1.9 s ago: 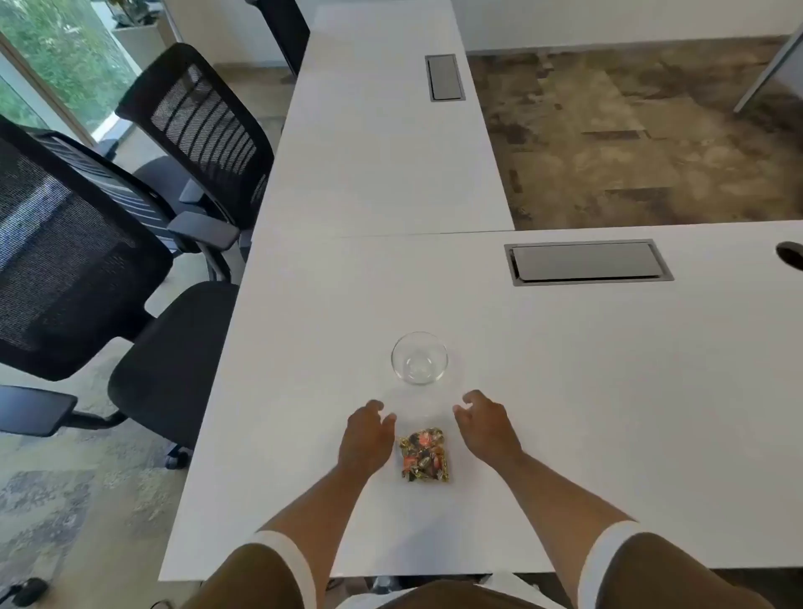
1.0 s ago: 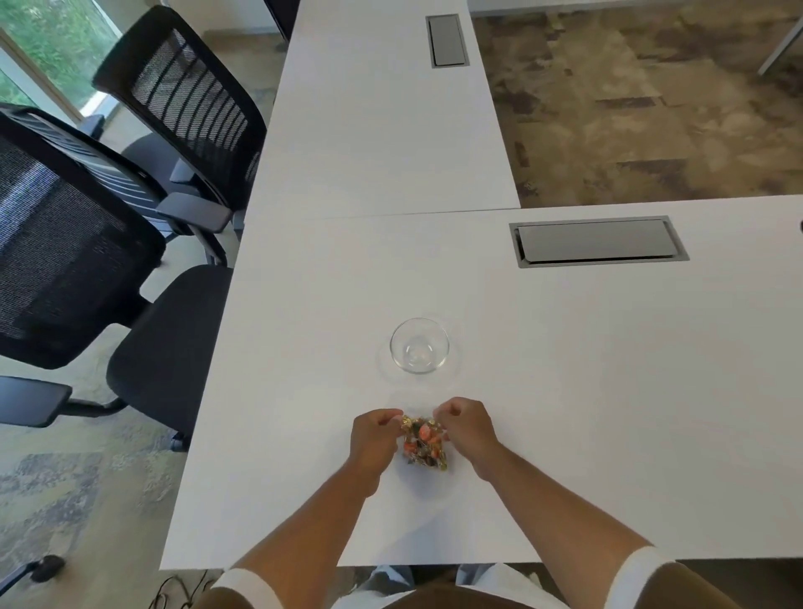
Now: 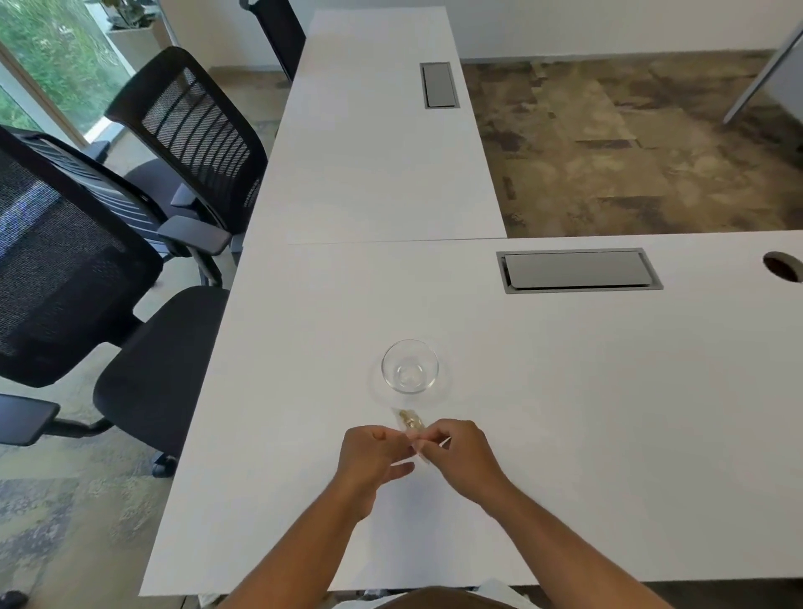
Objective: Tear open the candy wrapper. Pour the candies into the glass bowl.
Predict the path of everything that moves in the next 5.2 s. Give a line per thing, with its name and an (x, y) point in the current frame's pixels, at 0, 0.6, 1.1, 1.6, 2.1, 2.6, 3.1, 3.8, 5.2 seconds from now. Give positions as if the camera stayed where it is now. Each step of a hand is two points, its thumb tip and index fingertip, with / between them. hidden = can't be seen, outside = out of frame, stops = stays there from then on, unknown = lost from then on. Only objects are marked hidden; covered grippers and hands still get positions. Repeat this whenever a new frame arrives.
clear plastic candy wrapper: (413, 428) (417, 434) (427, 437) (412, 438) (416, 421) (413, 406) (410, 394) (409, 385) (409, 374)
bunch of colorful candies: (410, 421) (419, 429) (427, 436) (409, 437) (423, 429) (414, 411) (412, 400) (409, 390) (411, 374)
left hand: (415, 437)/(413, 449) (412, 433)/(408, 451) (398, 435)/(392, 454) (387, 422)/(389, 444) (387, 409)/(399, 415) (391, 406)/(408, 394) (398, 399)/(408, 395) (398, 396)/(405, 393) (395, 385)/(400, 380)
right hand: (418, 441)/(418, 449) (428, 434)/(436, 444) (454, 424)/(458, 432) (436, 429)/(440, 403) (410, 436)/(411, 422) (410, 407)/(412, 396) (419, 401)/(421, 393) (419, 392)/(415, 391) (421, 385)/(422, 375)

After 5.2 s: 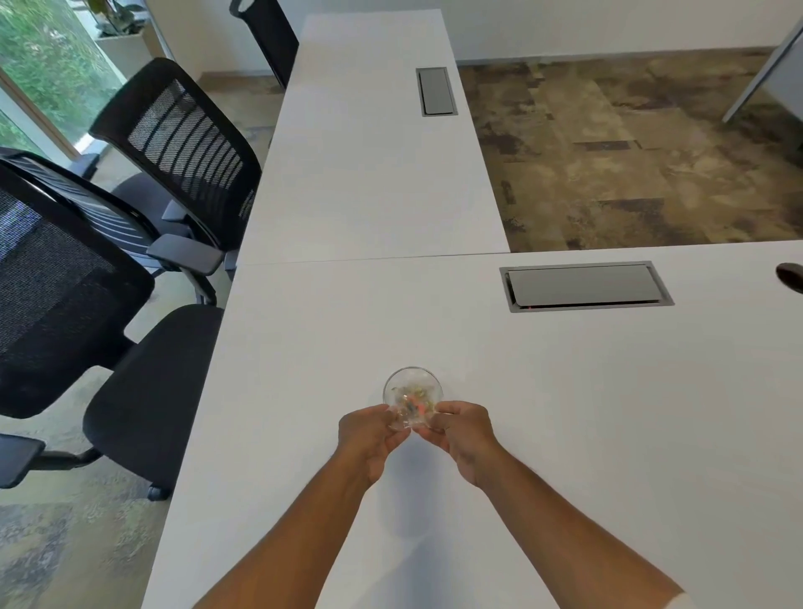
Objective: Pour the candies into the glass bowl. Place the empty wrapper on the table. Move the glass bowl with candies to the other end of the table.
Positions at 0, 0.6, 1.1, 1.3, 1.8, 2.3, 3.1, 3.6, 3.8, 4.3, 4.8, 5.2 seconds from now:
clear plastic candy wrapper: (413, 411) (412, 415) (413, 422) (413, 434) (412, 487) (399, 479) (400, 487) (406, 492) (409, 501) (406, 500) (407, 501) (413, 491)
left hand: (398, 422)/(403, 416) (392, 426)/(388, 412) (394, 437)/(390, 417) (395, 456)/(387, 438) (399, 503)/(397, 477) (371, 461)/(349, 446) (359, 450)/(371, 464) (374, 460)/(380, 474) (381, 466)/(385, 479) (381, 470)/(384, 474) (374, 471)/(372, 468) (374, 418)/(373, 431)
right hand: (426, 424)/(426, 414) (436, 428)/(430, 422) (426, 421)/(426, 428) (436, 443)/(431, 439) (427, 463)/(426, 470) (432, 454)/(425, 461) (432, 447)/(429, 474) (436, 466)/(435, 489) (437, 480)/(437, 501) (430, 484)/(430, 486) (436, 470)/(442, 478) (448, 416)/(435, 413)

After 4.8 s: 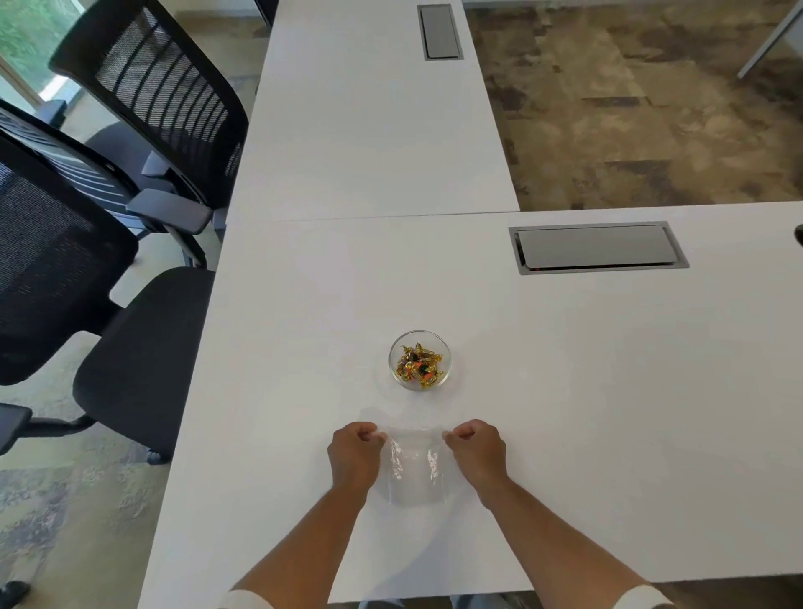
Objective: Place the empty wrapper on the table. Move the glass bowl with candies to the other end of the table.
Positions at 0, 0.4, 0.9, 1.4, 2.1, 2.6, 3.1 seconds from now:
bunch of colorful candies: (419, 364) (419, 364) (419, 364) (472, 358) (626, 388) (652, 394) (650, 396)
small glass bowl: (419, 360) (419, 360) (420, 361) (474, 354) (628, 384) (655, 391) (653, 393)
left hand: (381, 435)/(378, 432) (381, 383)/(379, 395) (400, 382)/(413, 367) (450, 367)/(466, 354) (611, 395)/(616, 388) (630, 403)/(644, 398) (629, 401)/(645, 394)
right hand: (444, 434)/(451, 442) (457, 380)/(444, 377) (436, 374)/(427, 371) (488, 365)/(479, 361) (647, 395)/(634, 398) (681, 405)/(670, 397) (681, 409)/(667, 399)

